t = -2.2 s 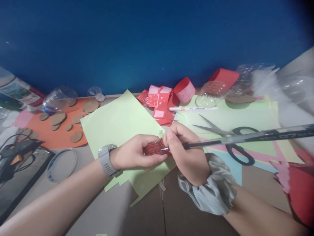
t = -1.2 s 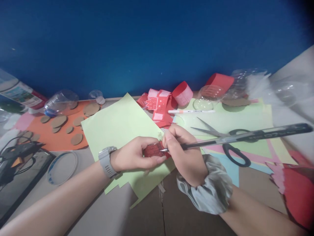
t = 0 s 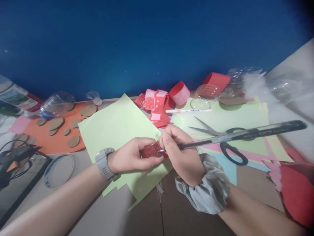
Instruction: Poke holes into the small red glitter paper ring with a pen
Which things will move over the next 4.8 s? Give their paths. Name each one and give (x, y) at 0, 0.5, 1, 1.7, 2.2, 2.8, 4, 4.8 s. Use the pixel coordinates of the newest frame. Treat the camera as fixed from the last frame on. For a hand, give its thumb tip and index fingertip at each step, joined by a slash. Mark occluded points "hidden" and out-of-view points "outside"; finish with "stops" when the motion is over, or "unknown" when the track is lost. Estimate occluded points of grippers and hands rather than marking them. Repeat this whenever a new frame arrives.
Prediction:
black gel pen: (232, 137) (232, 135) (231, 135) (231, 134) (231, 132) (231, 133) (230, 132) (229, 130)

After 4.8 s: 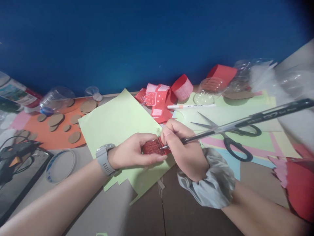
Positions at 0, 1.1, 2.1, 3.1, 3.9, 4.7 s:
black gel pen: (236, 125) (234, 127) (234, 126) (237, 131) (237, 127) (235, 127)

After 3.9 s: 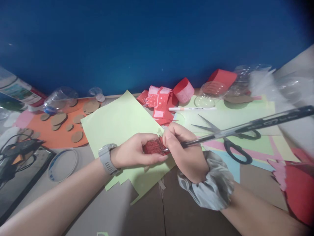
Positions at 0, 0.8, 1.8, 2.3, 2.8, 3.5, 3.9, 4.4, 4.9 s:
right hand: (166, 134)/(170, 145) (166, 133)/(171, 146) (166, 133)/(171, 145) (166, 134)/(171, 145) (171, 129)/(175, 145) (167, 132)/(172, 146) (166, 133)/(171, 145) (167, 133)/(172, 146) (168, 131)/(173, 145)

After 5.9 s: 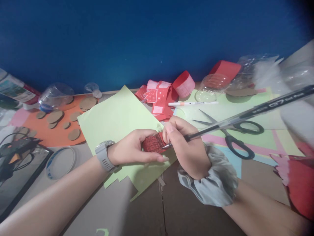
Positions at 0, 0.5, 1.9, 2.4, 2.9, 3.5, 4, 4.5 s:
black gel pen: (237, 119) (237, 120) (232, 116) (236, 118) (235, 121) (236, 118) (240, 119) (233, 119)
right hand: (166, 123)/(174, 141) (168, 121)/(174, 139) (168, 122)/(174, 137) (167, 126)/(175, 142) (164, 130)/(173, 145) stops

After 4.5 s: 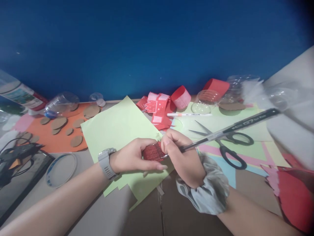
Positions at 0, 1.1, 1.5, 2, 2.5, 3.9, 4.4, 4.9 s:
black gel pen: (222, 133) (218, 132) (211, 131) (215, 132) (228, 137) (238, 155) (236, 146) (235, 146)
left hand: (165, 171)/(159, 160) (165, 171)/(157, 159) (162, 159)/(159, 158) (160, 146)/(158, 159) (162, 147)/(154, 159) (163, 157)/(157, 164) stops
right hand: (164, 139)/(169, 151) (164, 137)/(169, 151) (168, 129)/(173, 144) (171, 127)/(175, 142) (173, 128)/(177, 145) (168, 135)/(173, 151) (169, 130)/(171, 147) (168, 131)/(171, 147)

